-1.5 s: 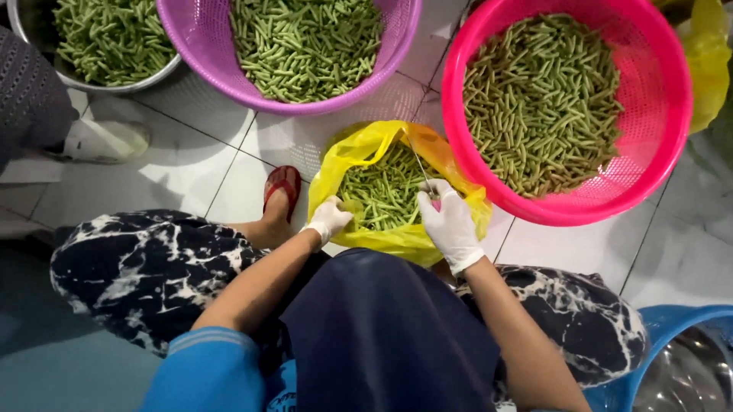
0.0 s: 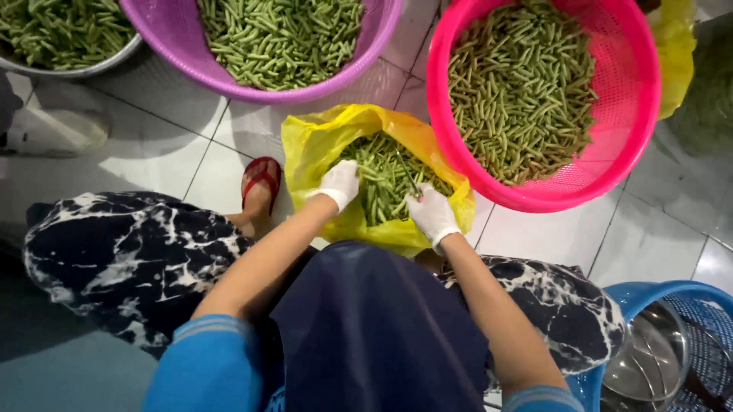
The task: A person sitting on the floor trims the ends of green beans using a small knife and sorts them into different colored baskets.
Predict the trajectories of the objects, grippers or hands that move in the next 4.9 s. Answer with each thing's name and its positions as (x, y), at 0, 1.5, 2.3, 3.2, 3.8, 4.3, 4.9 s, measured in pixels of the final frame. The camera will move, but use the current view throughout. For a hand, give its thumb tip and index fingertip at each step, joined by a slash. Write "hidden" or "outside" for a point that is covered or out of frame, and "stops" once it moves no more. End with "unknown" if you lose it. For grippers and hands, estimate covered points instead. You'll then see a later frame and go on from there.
knife with pink handle: (415, 189) (444, 142) (429, 150) (447, 142) (469, 123) (490, 105) (516, 98)
green bean: hidden hidden hidden hidden (427, 146) (410, 153) (427, 136)
left hand: (354, 181)/(354, 175) (398, 166)/(403, 153) (390, 154)/(406, 149) (395, 146)/(377, 99) (404, 160)/(406, 153) (404, 166)/(406, 106) (408, 147)/(412, 155)
right hand: (408, 197)/(415, 190) (451, 157)/(439, 122) (435, 146)/(431, 140) (422, 167)/(428, 150) (418, 165)/(413, 125) (472, 119)/(461, 125) (424, 163)/(423, 121)

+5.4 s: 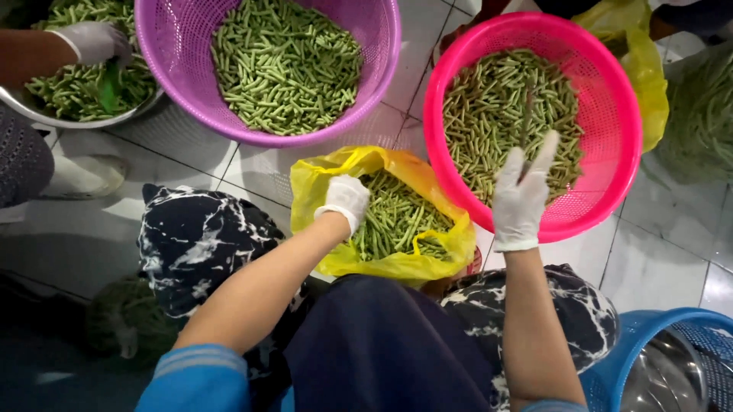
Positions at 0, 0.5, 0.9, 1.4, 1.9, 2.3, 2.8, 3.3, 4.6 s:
knife with pink handle: (526, 132) (438, 180) (415, 179) (459, 160) (412, 174) (433, 196) (429, 169) (435, 192) (449, 168)
green bean: hidden hidden hidden (408, 171) (403, 196) (386, 166) (405, 182) (401, 192) hidden
left hand: (359, 199)/(357, 199) (373, 204)/(372, 211) (407, 193)/(387, 174) (402, 192)/(401, 190) (403, 202)/(402, 194) (396, 172)/(396, 164) (422, 180)/(414, 174) (414, 194)/(409, 179) (417, 214)/(415, 205)
right hand: (512, 151)/(549, 130) (417, 199)/(425, 183) (401, 204)/(404, 196) (447, 178)/(433, 181) (423, 181)/(411, 194) (446, 164)/(413, 207) (439, 176)/(420, 195) (412, 187)/(419, 191) (433, 190)/(435, 198)

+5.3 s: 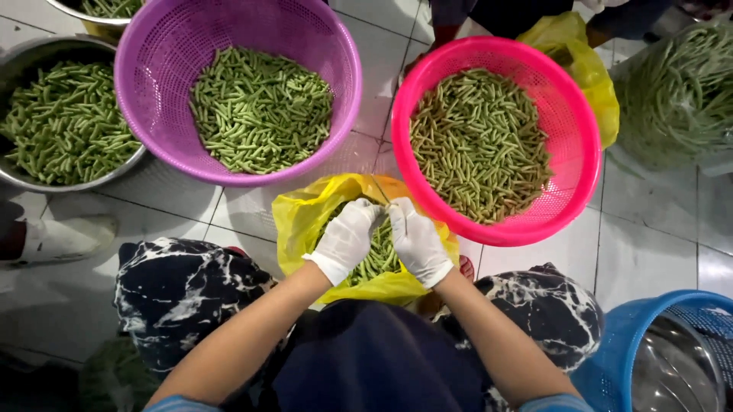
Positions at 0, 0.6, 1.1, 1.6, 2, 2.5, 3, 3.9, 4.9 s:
knife with pink handle: (386, 200) (408, 213) (394, 205) (400, 217) (400, 220) (414, 201) (371, 203) (417, 207) (394, 207)
green bean: hidden (353, 197) (353, 201) (371, 216) (357, 206) (366, 214) (373, 221) (386, 217) hidden
left hand: (376, 219)/(381, 216) (361, 198)/(365, 192) (353, 200)/(340, 199) (377, 214)/(371, 205) (356, 190)/(362, 176) (386, 216)/(384, 223) (374, 213)/(375, 226) (388, 206)/(386, 211) (379, 205)/(381, 213)
right hand: (390, 210)/(389, 204) (418, 188)/(391, 209) (401, 209)/(397, 192) (409, 194)/(385, 222) (401, 197)/(382, 214) (390, 202)/(394, 206) (385, 221)/(374, 196) (438, 181)/(394, 230) (379, 220)/(381, 221)

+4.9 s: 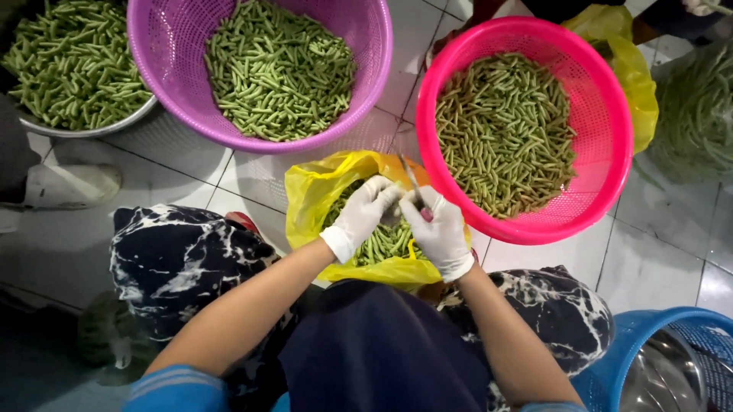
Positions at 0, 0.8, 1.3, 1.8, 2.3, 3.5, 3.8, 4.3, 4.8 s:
knife with pink handle: (416, 191) (443, 174) (494, 151) (480, 161) (416, 180) (417, 206) (406, 192) (423, 204) (526, 157)
green bean: hidden hidden hidden hidden hidden (370, 169) (387, 188) (391, 195) hidden
left hand: (400, 187)/(400, 196) (399, 224)/(388, 174) (362, 221)/(350, 220) (344, 229)/(342, 232) (389, 221)/(386, 215) (367, 161)/(362, 158) (392, 179)/(386, 179) (404, 201)/(397, 192) (361, 234)/(348, 236)
right hand: (399, 203)/(400, 204) (415, 192)/(417, 194) (475, 172)/(475, 164) (468, 181)/(465, 177) (403, 207)/(408, 200) (425, 183)/(401, 227) (418, 203)/(394, 222) (405, 192)/(404, 210) (502, 159)/(531, 153)

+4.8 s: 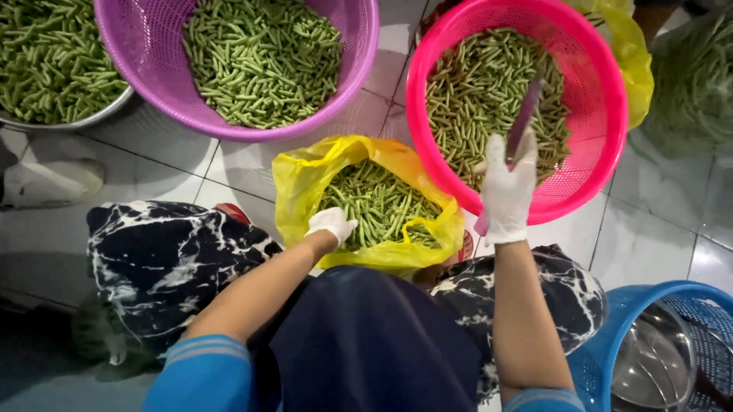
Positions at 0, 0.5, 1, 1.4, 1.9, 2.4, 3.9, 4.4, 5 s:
knife with pink handle: (518, 135) (406, 166) (400, 167) (396, 168) (443, 184) (403, 174) (445, 166) (432, 163) (413, 163)
green bean: hidden hidden (380, 181) (384, 195) (331, 140) (377, 186) hidden hidden hidden
left hand: (354, 221)/(341, 224) (383, 218)/(374, 209) (376, 194)/(373, 185) (377, 201)/(383, 192) (326, 132)/(325, 131) (384, 181)/(376, 185) (357, 228)/(341, 211) (359, 214)/(354, 213) (386, 216)/(385, 199)
right hand: (492, 138)/(523, 131) (390, 189)/(399, 178) (402, 181)/(395, 153) (408, 176)/(394, 208) (459, 165)/(424, 180) (413, 193)/(405, 177) (426, 177)/(439, 167) (416, 188)/(422, 180) (401, 184)/(401, 187)

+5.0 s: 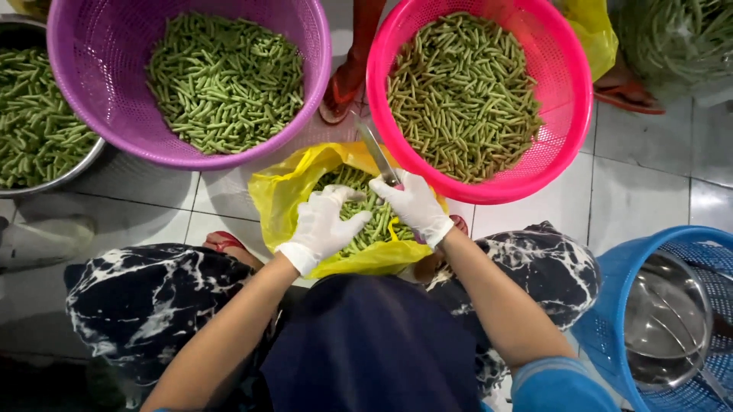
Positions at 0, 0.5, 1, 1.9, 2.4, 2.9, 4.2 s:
knife with pink handle: (381, 160) (360, 178) (348, 182) (380, 206) (367, 197) (451, 126) (383, 160)
green bean: hidden hidden hidden (324, 190) (352, 200) hidden hidden
left hand: (365, 216)/(362, 199) (358, 204)/(355, 197) (345, 205)/(339, 202) (330, 184)/(324, 180) (351, 198)/(343, 200) stops
right hand: (374, 182)/(374, 185) (363, 186)/(349, 164) (363, 196)/(359, 175) (374, 184)/(368, 197) (368, 172)/(355, 196) (423, 123)/(436, 126) (368, 183)/(369, 178)

